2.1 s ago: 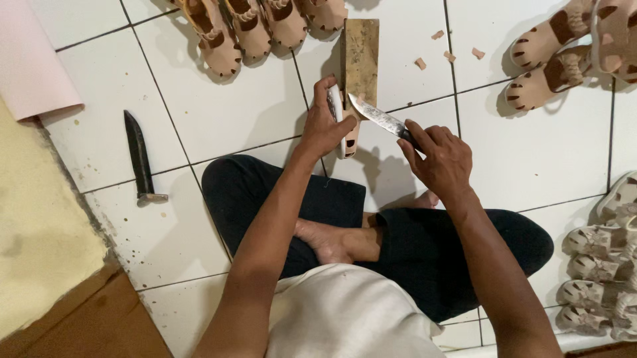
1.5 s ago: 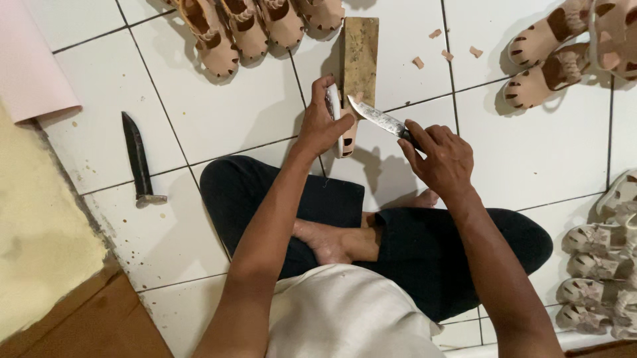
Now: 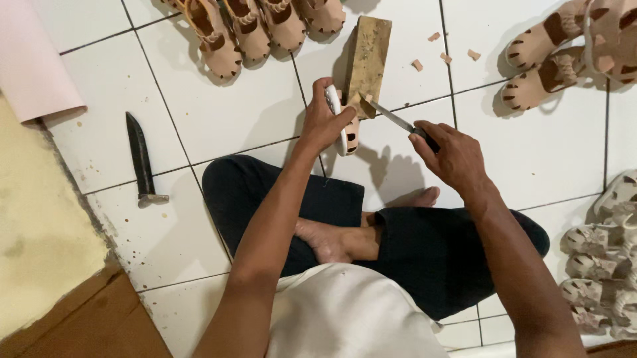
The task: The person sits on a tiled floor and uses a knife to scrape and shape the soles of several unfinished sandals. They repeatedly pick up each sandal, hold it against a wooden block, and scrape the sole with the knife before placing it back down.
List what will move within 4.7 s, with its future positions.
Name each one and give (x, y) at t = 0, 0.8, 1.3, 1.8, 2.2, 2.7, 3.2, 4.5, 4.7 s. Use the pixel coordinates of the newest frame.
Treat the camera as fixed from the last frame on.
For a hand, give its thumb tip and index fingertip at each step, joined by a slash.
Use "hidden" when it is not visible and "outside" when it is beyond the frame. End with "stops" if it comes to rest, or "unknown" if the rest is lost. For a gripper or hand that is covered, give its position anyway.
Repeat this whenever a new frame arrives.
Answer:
steel knife with black handle: (400, 122) (390, 152) (397, 145) (393, 166) (463, 134) (445, 143) (406, 132) (433, 108) (450, 102)
wooden block: (369, 62) (369, 62) (369, 62) (369, 62) (369, 62) (362, 61) (338, 110) stops
tan child's sandal: (345, 123) (334, 151) (324, 162) (314, 166) (398, 120) outside stops
tan child's sandal: hidden hidden outside outside outside outside outside (353, 125) (359, 154)
left hand: (352, 111)/(329, 82) (323, 164)/(322, 122) (301, 149)/(330, 142) (290, 153)/(321, 143) (352, 138)/(361, 124) (373, 96)/(339, 70) (355, 143)/(318, 113) (333, 118)/(341, 104) (339, 146)/(351, 131)
right hand: (413, 137)/(419, 124) (387, 182)/(385, 180) (401, 162)/(385, 171) (381, 196)/(386, 196) (410, 158)/(422, 160) (412, 168)/(413, 172) (387, 163)/(390, 163) (386, 148)/(394, 140) (402, 156)/(409, 142)

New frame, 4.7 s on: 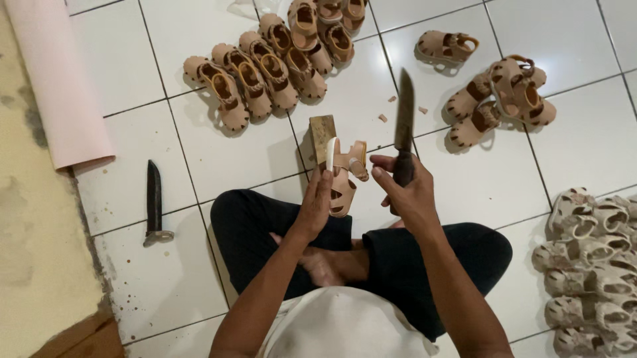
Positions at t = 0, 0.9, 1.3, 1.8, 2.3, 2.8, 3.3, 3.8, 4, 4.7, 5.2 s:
steel knife with black handle: (404, 129) (413, 138) (407, 138) (364, 138) (380, 142) (344, 131) (338, 133) (344, 177) stops
wooden block: (322, 139) (322, 139) (322, 139) (322, 139) (322, 139) (316, 134) (315, 127) stops
tan child's sandal: (343, 176) (366, 179) (362, 180) (281, 167) (298, 176) (288, 168) (315, 179) stops
left hand: (327, 172)/(337, 166) (359, 191)/(353, 186) (356, 190)/(351, 188) (285, 173)/(282, 171) (291, 178)/(291, 177) (289, 174)/(289, 172) (318, 163)/(315, 164) (316, 163)/(305, 155) (317, 164)/(306, 156) (315, 169)/(305, 157) (319, 165)/(305, 153)
right hand: (375, 171)/(380, 163) (371, 182)/(389, 181) (368, 182)/(383, 181) (346, 171)/(356, 164) (358, 168)/(370, 166) (323, 159)/(340, 156) (326, 160)/(339, 163) (359, 193)/(362, 190) (359, 193)/(363, 187) (357, 195)/(361, 181) (359, 195)/(362, 181)

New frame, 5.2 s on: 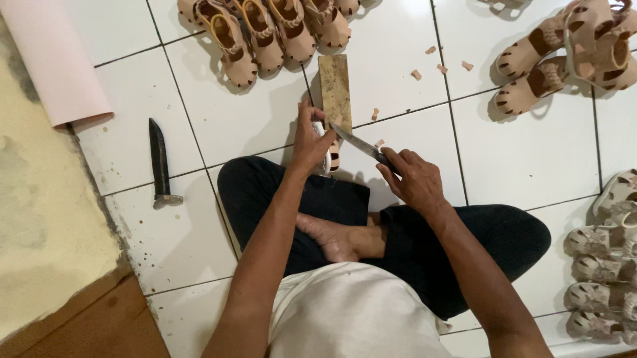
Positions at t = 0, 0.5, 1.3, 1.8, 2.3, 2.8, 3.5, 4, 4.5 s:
steel knife with black handle: (363, 146) (363, 146) (363, 140) (362, 138) (357, 132) (355, 128) (357, 126) (362, 133) (355, 125)
left hand: (336, 129)/(321, 114) (337, 134)/(320, 115) (337, 136)/(317, 104) (338, 133)/(322, 101) (337, 132)/(325, 100) (338, 133)/(326, 100) (338, 132)/(329, 100) stops
right hand: (379, 166)/(385, 150) (383, 167)/(387, 149) (383, 161)/(386, 143) (381, 159)/(385, 141) (376, 155)/(380, 136) (374, 150)/(377, 132) (374, 149)/(378, 131) (379, 156)/(385, 138) (369, 144)/(375, 127)

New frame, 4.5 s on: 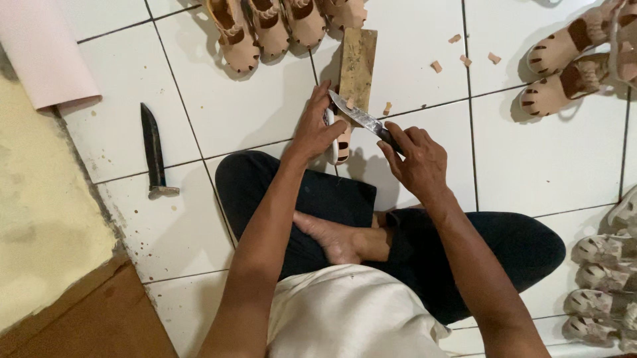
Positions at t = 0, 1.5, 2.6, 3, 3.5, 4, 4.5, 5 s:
steel knife with black handle: (365, 120) (397, 162) outside outside (612, 27) (628, 6) outside outside
wooden block: (357, 71) (357, 71) (357, 71) (357, 71) (357, 71) (357, 71) (368, 65) (375, 68)
tan child's sandal: hidden outside outside outside (457, 100) (542, 45) (532, 32) (532, 32)
tan child's sandal: (338, 134) (350, 172) (550, 9) (572, 31) stops
tan child's sandal: hidden hidden outside outside outside outside outside (455, 5)
left hand: (343, 124)/(339, 91) (340, 176)/(341, 130) (352, 185)/(349, 164) (362, 175)/(361, 156) (391, 150)/(399, 127) (343, 160)/(341, 145) (376, 108)/(366, 53) (386, 110)/(374, 54)
right hand: (380, 142)/(387, 123) (368, 194)/(374, 187) (536, 25)/(537, 32) outside (499, 95)/(521, 91) (560, 54)/(561, 56) outside (441, 36)/(456, 24)

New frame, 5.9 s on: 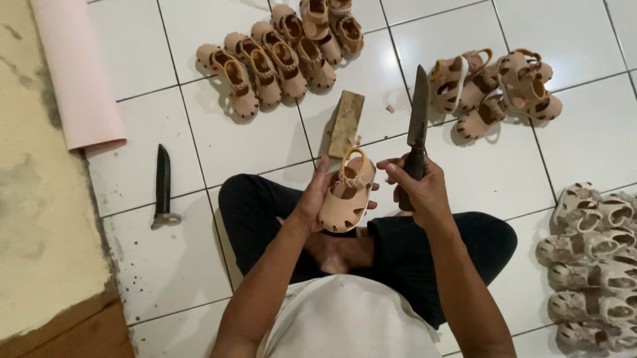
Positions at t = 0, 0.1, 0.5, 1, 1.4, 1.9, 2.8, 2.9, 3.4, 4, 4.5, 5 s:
steel knife with black handle: (418, 127) (416, 130) (392, 135) (412, 122) (411, 126) (402, 125) (367, 142) (366, 141) (363, 116) (368, 161) (370, 168) (368, 167)
tan child's sandal: (348, 192) (348, 193) (347, 197) (369, 167) (370, 167) (366, 167) (347, 174) (347, 172) (340, 171) (344, 172) (342, 173) (339, 173)
left hand: (322, 156)/(367, 168) (323, 154)/(371, 170) (333, 152)/(369, 183) (365, 184)/(356, 175) (371, 179)/(361, 178) (365, 180)/(356, 179) (337, 157)/(335, 154) (337, 156)/(335, 155) (340, 159)/(321, 148) (339, 158)/(323, 151) (339, 157)/(323, 150) (337, 162)/(324, 152)
right hand: (389, 165)/(395, 167) (389, 174)/(399, 175) (374, 188)/(389, 182) (379, 165)/(397, 162) (380, 165)/(396, 164) (373, 167)/(387, 166) (352, 173)/(365, 172) (351, 172)/(364, 173) (352, 150)/(363, 151) (379, 175)/(385, 174) (383, 176)/(388, 181) (382, 178)/(389, 175)

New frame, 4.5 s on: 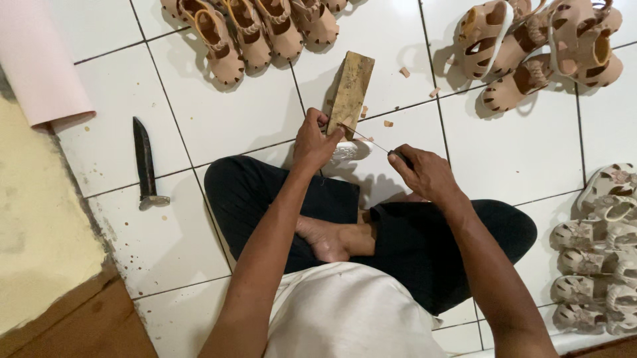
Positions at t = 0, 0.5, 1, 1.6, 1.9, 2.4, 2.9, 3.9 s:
steel knife with black handle: (376, 145) (374, 144) (376, 145) (373, 144) (369, 141) (368, 140) (367, 138) (362, 136)
right hand: (391, 157)/(396, 159) (390, 158)/(398, 153) (392, 162)/(401, 150) (390, 162)/(400, 147) (386, 160)/(394, 146) (386, 159)/(395, 144) (384, 158)/(392, 142) (379, 156)/(389, 140)

